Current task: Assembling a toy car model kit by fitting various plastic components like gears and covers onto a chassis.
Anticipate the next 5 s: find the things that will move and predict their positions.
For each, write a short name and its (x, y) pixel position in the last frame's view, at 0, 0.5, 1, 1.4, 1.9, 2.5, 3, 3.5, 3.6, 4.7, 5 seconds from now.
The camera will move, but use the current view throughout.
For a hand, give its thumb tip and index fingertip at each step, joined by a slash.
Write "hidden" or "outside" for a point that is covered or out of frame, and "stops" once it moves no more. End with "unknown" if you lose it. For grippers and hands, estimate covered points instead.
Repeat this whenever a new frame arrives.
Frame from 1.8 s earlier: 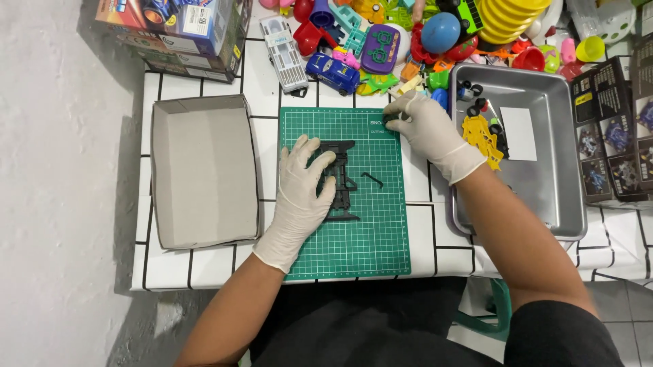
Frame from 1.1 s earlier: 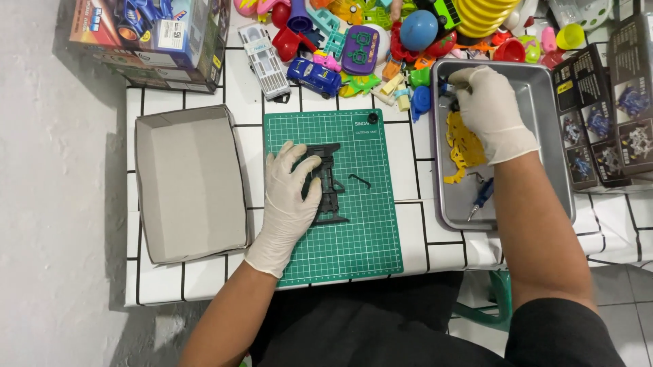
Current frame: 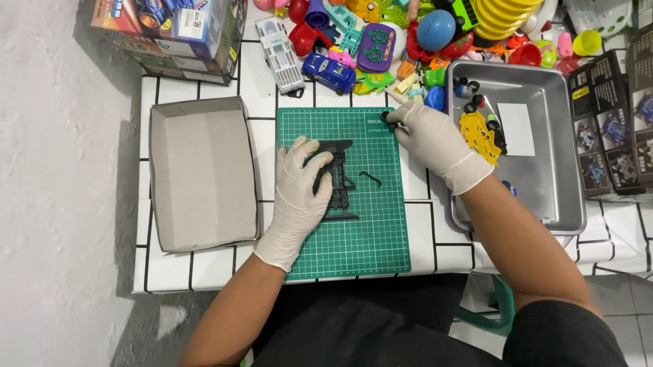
black wheel rim: hidden hidden (479, 100) (477, 100) (392, 108) (378, 118) stops
black wheel rim: (463, 82) (463, 82) (463, 82) (463, 82) (463, 82) (463, 82) (463, 84) (463, 86) (463, 86) (379, 129) (376, 130)
right hand: (401, 130)/(391, 120) (389, 135)/(388, 127) (491, 90)/(483, 85) (476, 105)/(481, 95) (394, 120)/(389, 99) (389, 114)/(387, 97) (478, 88)/(459, 79) (467, 86)/(467, 87) (464, 89)/(467, 87) (385, 135)/(381, 125) (400, 135)/(399, 121)

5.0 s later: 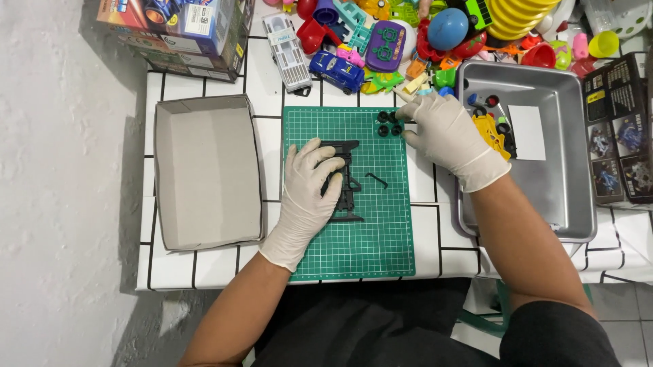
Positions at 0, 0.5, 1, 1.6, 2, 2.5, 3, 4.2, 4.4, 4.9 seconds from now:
black rubber tire: (492, 101) (492, 101) (492, 101) (492, 101) (492, 101) (492, 101) (492, 101) (498, 98) (496, 101) (519, 83)
left hand: (339, 173)/(342, 164) (339, 172)/(341, 164) (339, 171)/(340, 163) (338, 170)/(340, 162) (339, 171)/(340, 162) (334, 172)/(337, 137) (342, 172)/(343, 147) (472, 76)/(472, 60) (478, 75)/(480, 55) (449, 68)/(445, 70)
right hand: (406, 134)/(406, 120) (401, 135)/(399, 128) (403, 127)/(395, 119) (399, 133)/(392, 118) (401, 132)/(395, 117) (505, 104)/(498, 96) (498, 126)/(497, 118) (504, 104)/(496, 89) (500, 108)/(491, 91) (515, 97)/(523, 73)

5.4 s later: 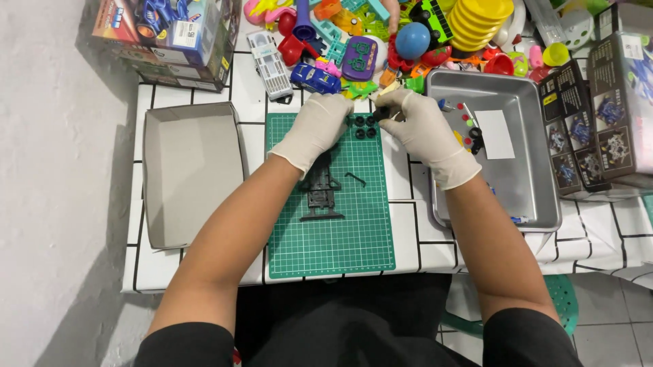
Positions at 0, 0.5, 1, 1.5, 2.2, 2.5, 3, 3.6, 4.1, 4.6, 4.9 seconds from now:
black rubber tire: (348, 121) hidden hidden hidden (335, 121) (337, 119) (328, 120) (337, 121) stops
black rubber tire: (380, 113) (358, 125) (348, 120) (348, 110) (347, 120) stops
black rubber tire: (385, 112) (361, 128) (354, 133) stops
black rubber tire: (474, 133) (474, 133) (474, 133) (474, 133) (474, 133) (474, 130) (350, 131) (340, 134) stops
flat black plastic cover: (477, 145) (477, 145) (477, 145) (477, 145) (477, 145) (477, 145) (477, 145) (477, 145) (477, 148) (473, 134) (403, 139)
left hand: (340, 124)/(345, 117) (342, 125)/(349, 115) (339, 117)/(349, 111) (341, 116)/(341, 111) (330, 116)/(330, 119) (330, 116)/(332, 113) (329, 119)/(337, 113) (330, 118)/(335, 111) (365, 110)/(363, 102) (349, 143)/(349, 131) (335, 161)/(333, 144)
right hand: (381, 123)/(375, 100) (361, 134)/(351, 118) (352, 140)/(346, 126) (343, 125)/(338, 101) (488, 131)/(486, 125) (474, 133)/(473, 124) (353, 136)/(344, 124) (400, 124)/(391, 117) (482, 151)/(478, 148) (482, 138)/(476, 135) (413, 145)/(409, 138)

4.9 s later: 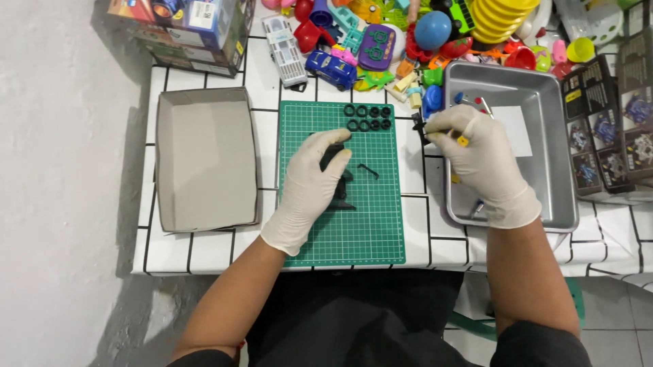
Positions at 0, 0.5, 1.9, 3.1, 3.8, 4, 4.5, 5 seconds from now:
flat black plastic cover: (421, 131) (338, 140) (339, 116) stops
small black plastic clip: (417, 126) (329, 139) hidden (318, 120) stops
yellow car body shell: (461, 143) (461, 143) (473, 146) (359, 175) (364, 174) (370, 175) (363, 174) (371, 161)
yellow rear spoiler: (455, 178) (455, 178) (455, 178) (465, 175) (469, 182) (424, 199) (405, 196) (387, 216)
left hand: (350, 152)/(349, 134) (327, 147)/(329, 138) (333, 121)/(332, 107) (343, 158)/(365, 152) (346, 160)/(379, 151) (353, 164)/(381, 147) (364, 174)/(375, 151) (376, 174)/(383, 149)
right hand: (430, 138)/(427, 130) (349, 145)/(343, 140) (474, 159)/(486, 160) (459, 186)/(456, 166) (472, 185)/(476, 171) (435, 196)/(429, 183) (408, 203)/(404, 188) (394, 219)/(394, 208)

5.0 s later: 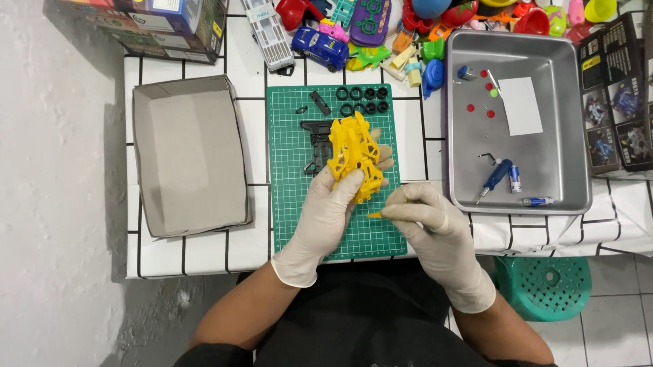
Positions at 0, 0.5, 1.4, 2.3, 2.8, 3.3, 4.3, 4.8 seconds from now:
yellow car body shell: (356, 157) (363, 162) (377, 189) (370, 206) (388, 181) (401, 210) (388, 211) (377, 191)
yellow rear spoiler: (377, 214) (375, 218) hidden (387, 217) (392, 219) (387, 223) (382, 222) (378, 229)
left hand: (364, 171)/(371, 141) (384, 180)/(385, 147) (382, 205)/(390, 164) (373, 217)/(384, 172) (381, 232)/(383, 179) (377, 226)/(386, 197) (378, 225)/(380, 206) (381, 233)/(364, 187)
right hand: (386, 216)/(385, 206) (383, 218)/(392, 203) (379, 213)/(388, 202) (369, 233)/(390, 191) (381, 229)/(388, 192) (389, 230)/(394, 202) (380, 227)/(392, 209) (372, 233)/(390, 191)

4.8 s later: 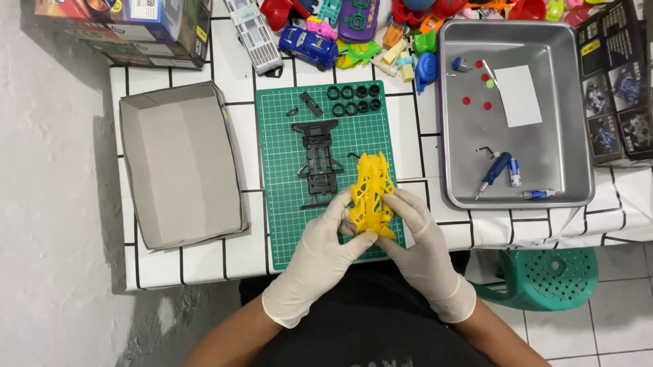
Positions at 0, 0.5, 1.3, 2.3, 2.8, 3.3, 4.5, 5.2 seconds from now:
thin black plastic bracket: (354, 155) (365, 164) (291, 141) (290, 98) (283, 105) stops
yellow car body shell: (372, 194) (401, 176) (368, 163) stops
yellow rear spoiler: (375, 232) (403, 211) (373, 193) stops
left hand: (378, 236)/(360, 190) (360, 159)/(357, 139) (290, 146)/(289, 142) (279, 95)/(279, 98) (330, 213)/(309, 158) (328, 207)/(319, 170) (329, 212)/(313, 168) (327, 209)/(313, 167)
right hand: (370, 236)/(385, 193) (397, 212)/(415, 183) (371, 195)/(376, 178) (374, 194)/(386, 171) (366, 203)/(382, 171) (365, 202)/(374, 171) (489, 108)/(492, 96) (488, 112)/(494, 104)

